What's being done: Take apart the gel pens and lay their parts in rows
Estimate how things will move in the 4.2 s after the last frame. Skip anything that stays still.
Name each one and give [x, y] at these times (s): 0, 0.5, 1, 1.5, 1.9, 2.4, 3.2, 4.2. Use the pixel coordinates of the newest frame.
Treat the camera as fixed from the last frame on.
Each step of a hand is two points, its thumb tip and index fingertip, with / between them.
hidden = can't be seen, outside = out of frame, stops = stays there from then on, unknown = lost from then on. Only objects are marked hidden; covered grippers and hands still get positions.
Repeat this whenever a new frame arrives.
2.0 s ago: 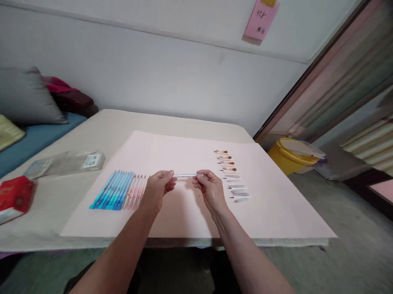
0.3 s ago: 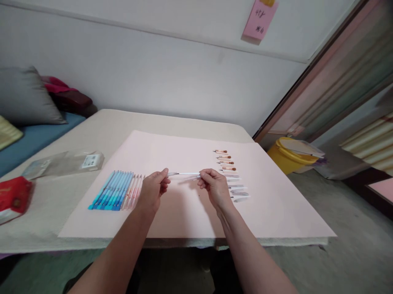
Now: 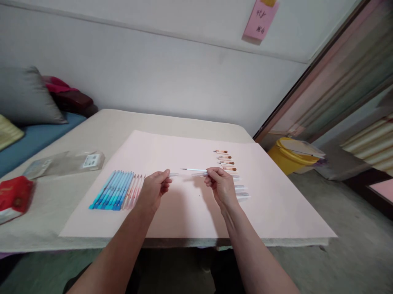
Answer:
white gel pen: [192, 171] [187, 181] [186, 181] [186, 181] [188, 176] [185, 182] [212, 197] [246, 208]
left hand: [170, 170]/[168, 177] [180, 177]/[178, 182] [180, 177]/[178, 180] [179, 178]/[177, 180] [176, 176]/[174, 178] [186, 184]/[185, 184] [191, 184]/[187, 184] [191, 183]/[188, 182]
right hand: [209, 169]/[208, 171] [197, 176]/[196, 179] [195, 178]/[194, 182] [193, 179]/[192, 182] [207, 171]/[207, 171] [193, 179]/[193, 179] [222, 200]/[220, 194] [257, 205]/[252, 200]

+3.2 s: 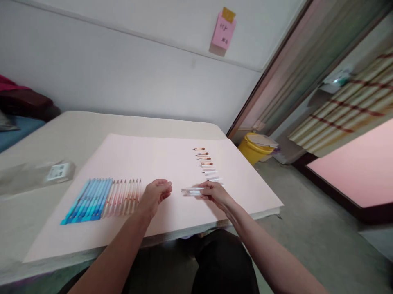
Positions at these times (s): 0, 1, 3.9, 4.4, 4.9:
white gel pen: [193, 191] [222, 196] stops
pink patterned gel pen: [138, 195] [138, 195] [138, 195] [141, 185] [156, 194]
left hand: [173, 182]/[169, 182] [172, 182]/[170, 181] [156, 202]/[154, 195] [141, 193]/[142, 193] [157, 195]/[156, 196]
right hand: [201, 192]/[199, 188] [229, 192]/[226, 189] unknown

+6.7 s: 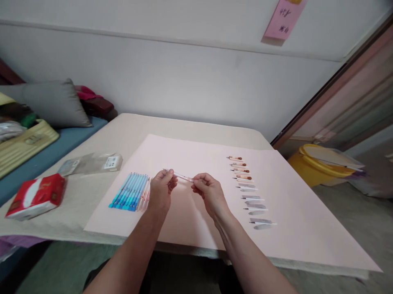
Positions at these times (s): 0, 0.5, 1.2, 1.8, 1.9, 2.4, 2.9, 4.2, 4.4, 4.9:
pink patterned gel pen: [182, 177] [182, 177] [184, 176] [184, 176] [184, 176] [186, 177] [186, 176] [196, 174] [197, 173] [189, 179]
left hand: [173, 170]/[172, 175] [174, 170]/[173, 174] [173, 171]/[172, 174] [175, 171]/[174, 171] [177, 172]/[175, 171] [177, 173]/[175, 173] [177, 173]/[175, 173] [175, 174]/[174, 174] [177, 175]/[176, 175] [187, 181]/[186, 181]
right hand: [196, 178]/[196, 180] [196, 178]/[196, 180] [199, 176]/[198, 176] [197, 178]/[198, 178] [197, 178]/[198, 177] [197, 178]/[199, 176] [199, 176]/[198, 177] [208, 173]/[207, 170] [209, 172]/[209, 170] [196, 180]/[195, 178]

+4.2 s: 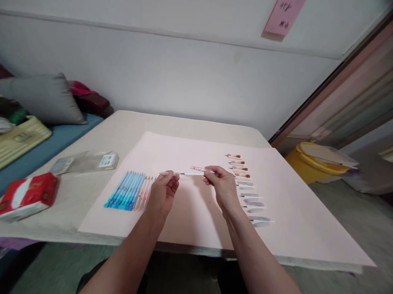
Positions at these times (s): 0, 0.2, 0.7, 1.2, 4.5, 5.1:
pink patterned gel pen: [194, 171] [195, 171] [187, 177] [185, 178] [212, 148] [215, 149]
left hand: [173, 172]/[172, 172] [175, 173]/[174, 173] [185, 179]/[184, 179] [184, 178]/[184, 178] [206, 148]/[204, 145] [209, 150]/[207, 152]
right hand: [206, 170]/[205, 168] [207, 170]/[208, 167] [195, 177]/[194, 176] [193, 178]/[191, 178] [293, 156]/[291, 157] [295, 156]/[291, 156]

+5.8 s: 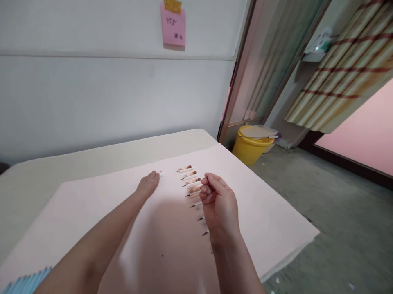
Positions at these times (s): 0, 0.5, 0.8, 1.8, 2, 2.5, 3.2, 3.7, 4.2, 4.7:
pink patterned gel pen: [160, 173] [159, 172] [160, 172] [142, 186] stops
peach patterned gel pen: hidden hidden hidden outside outside [108, 285] [95, 274] [80, 274] [82, 276] [84, 274]
left hand: [156, 178]/[158, 178] [157, 176]/[157, 175] [157, 176]/[157, 176] outside [68, 293]/[77, 286] [105, 278]/[101, 280] [97, 265]/[93, 267] [70, 266]/[90, 247] [70, 266]/[84, 266] [73, 269]/[80, 261]
right hand: [209, 175]/[208, 175] [210, 175]/[208, 175] [211, 175]/[209, 175] [130, 226]/[134, 222] [102, 262]/[106, 264] [117, 264]/[121, 266] [101, 284]/[108, 267] [99, 285]/[99, 287] [102, 281]/[106, 291] [105, 276]/[110, 282]

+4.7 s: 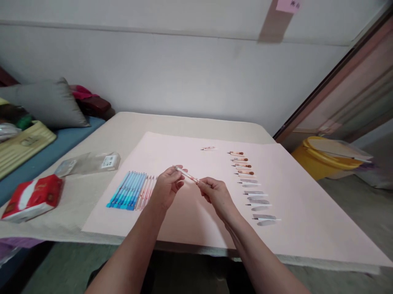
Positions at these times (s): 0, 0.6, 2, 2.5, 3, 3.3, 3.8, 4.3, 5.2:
peach patterned gel pen: [187, 176] [189, 176] [192, 175] [193, 174] [192, 171] [194, 175] [198, 172] [201, 172] [198, 178]
left hand: [182, 171]/[181, 171] [181, 170]/[180, 169] [183, 170]/[183, 171] [184, 173]/[183, 169] [173, 167]/[173, 168] [184, 171]/[182, 172] [182, 171]/[179, 170] [190, 175]/[189, 175] [193, 177]/[193, 179]
right hand: [199, 182]/[198, 188] [201, 181]/[201, 186] [208, 177]/[207, 178] [209, 176]/[208, 177] [216, 172]/[214, 173] [207, 175]/[206, 174] [212, 174]/[212, 171] [213, 173]/[213, 170] [206, 176]/[205, 174]

